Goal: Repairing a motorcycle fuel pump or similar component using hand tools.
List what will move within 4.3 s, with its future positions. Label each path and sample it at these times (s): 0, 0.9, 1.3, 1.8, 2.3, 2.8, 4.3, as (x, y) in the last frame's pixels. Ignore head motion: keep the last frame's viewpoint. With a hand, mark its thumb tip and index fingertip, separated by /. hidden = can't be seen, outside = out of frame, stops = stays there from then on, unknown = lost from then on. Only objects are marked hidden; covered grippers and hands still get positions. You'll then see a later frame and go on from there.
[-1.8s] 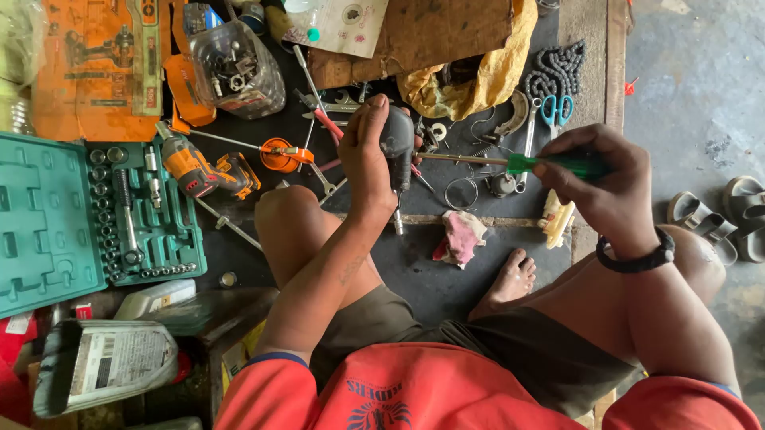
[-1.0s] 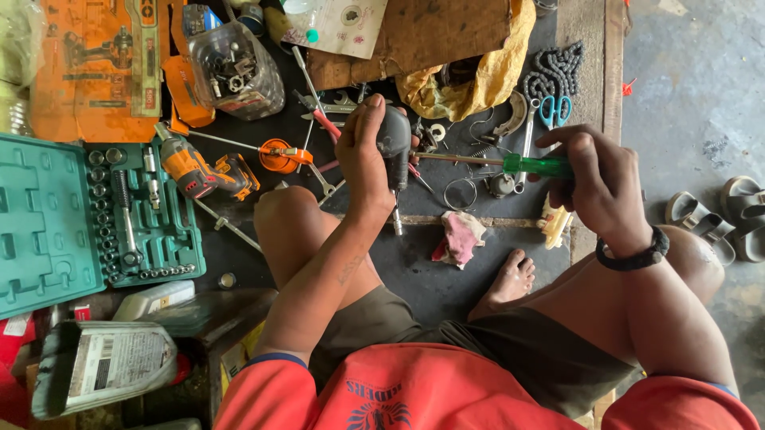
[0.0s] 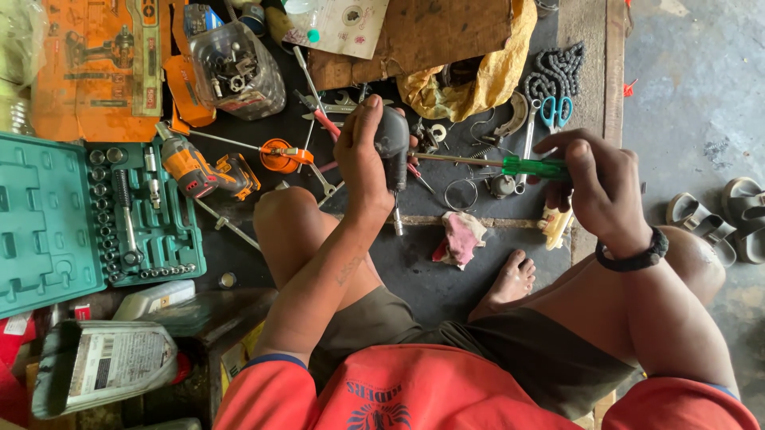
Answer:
right hand: (569, 141)/(543, 151) (530, 176)/(544, 154) (536, 168)/(548, 147) (530, 175)/(539, 161) (539, 162)/(547, 146) (529, 170)/(541, 158) (542, 163)/(549, 143)

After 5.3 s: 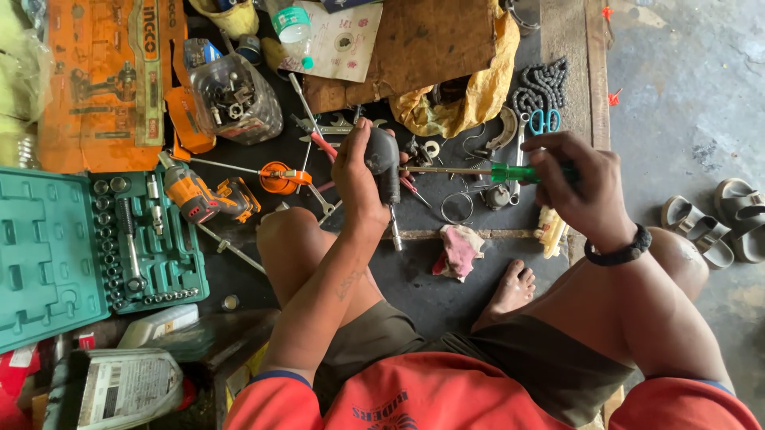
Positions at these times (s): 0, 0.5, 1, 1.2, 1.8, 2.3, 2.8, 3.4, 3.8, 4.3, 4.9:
right hand: (534, 155)/(530, 149) (538, 160)/(527, 154) (530, 182)/(518, 163) (523, 197)/(516, 182) (521, 184)/(520, 170) (529, 169)/(526, 159) (530, 163)/(525, 158) (530, 171)/(532, 152) (535, 165)/(529, 157) (541, 159)/(528, 162) (525, 186)/(520, 172)

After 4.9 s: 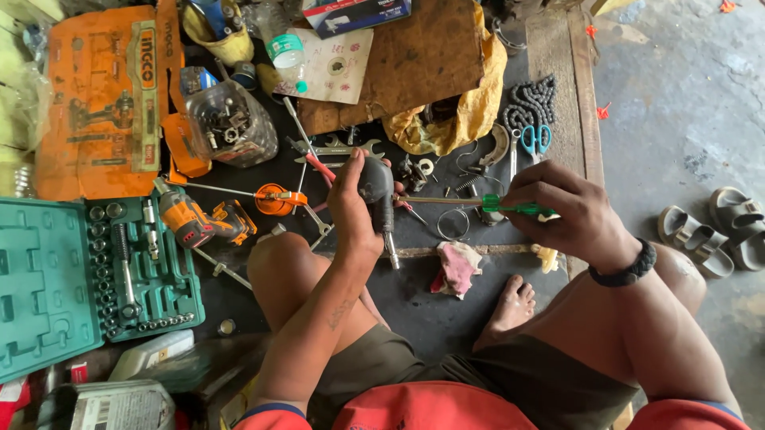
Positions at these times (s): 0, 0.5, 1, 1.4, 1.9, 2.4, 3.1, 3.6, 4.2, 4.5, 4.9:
right hand: (512, 215)/(506, 202) (530, 195)/(518, 176) (508, 202)/(523, 184) (530, 190)/(519, 179) (525, 190)/(516, 189) (520, 188)/(512, 190) (521, 189)/(519, 183) (535, 177)/(521, 179) (522, 188)/(518, 184) (505, 212)/(519, 188) (507, 212)/(522, 192)

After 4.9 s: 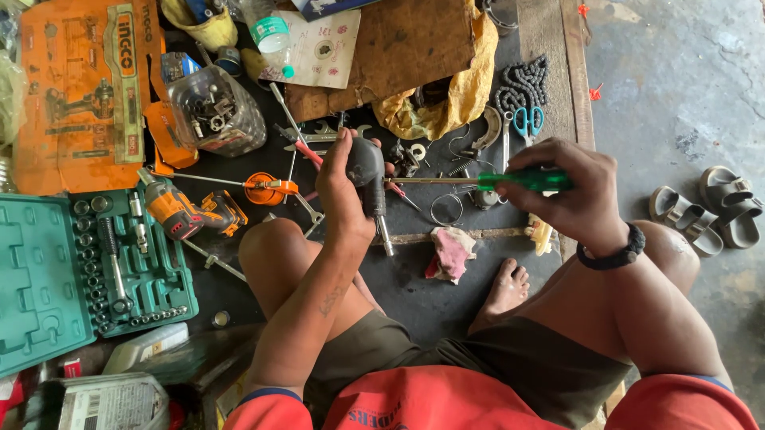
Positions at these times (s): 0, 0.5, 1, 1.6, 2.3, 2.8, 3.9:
right hand: (503, 186)/(517, 165) (518, 169)/(522, 160) (530, 155)/(516, 151) (534, 151)/(517, 147) (508, 181)/(524, 147) (515, 166)/(519, 151) (520, 160)/(517, 147)

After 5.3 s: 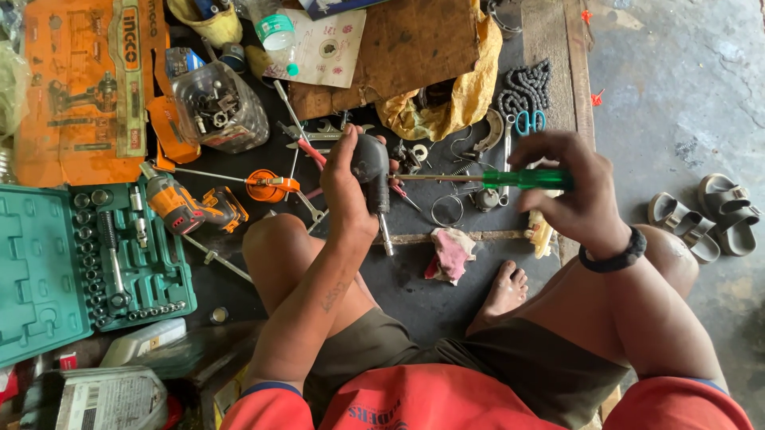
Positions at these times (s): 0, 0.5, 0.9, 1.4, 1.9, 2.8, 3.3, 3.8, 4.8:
right hand: (507, 199)/(528, 141) (508, 181)/(544, 128) (519, 177)/(521, 148) (509, 190)/(522, 164) (498, 190)/(515, 163) (532, 157)/(518, 146) (512, 185)/(532, 142) (512, 193)/(531, 161) (516, 196)/(538, 166)

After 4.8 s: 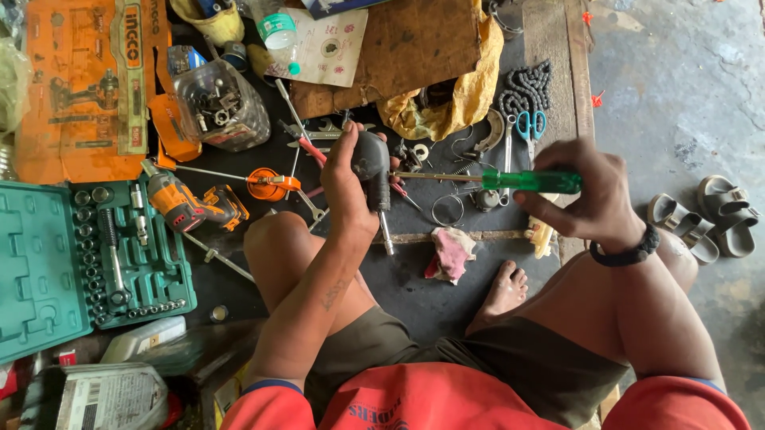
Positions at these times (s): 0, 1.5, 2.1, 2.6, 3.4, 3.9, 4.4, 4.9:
right hand: (520, 195)/(542, 166) (519, 199)/(544, 176) (520, 194)/(537, 181) (527, 189)/(541, 173) (524, 193)/(542, 167) (517, 198)/(533, 174) (527, 178)/(533, 174) (529, 168)/(520, 162)

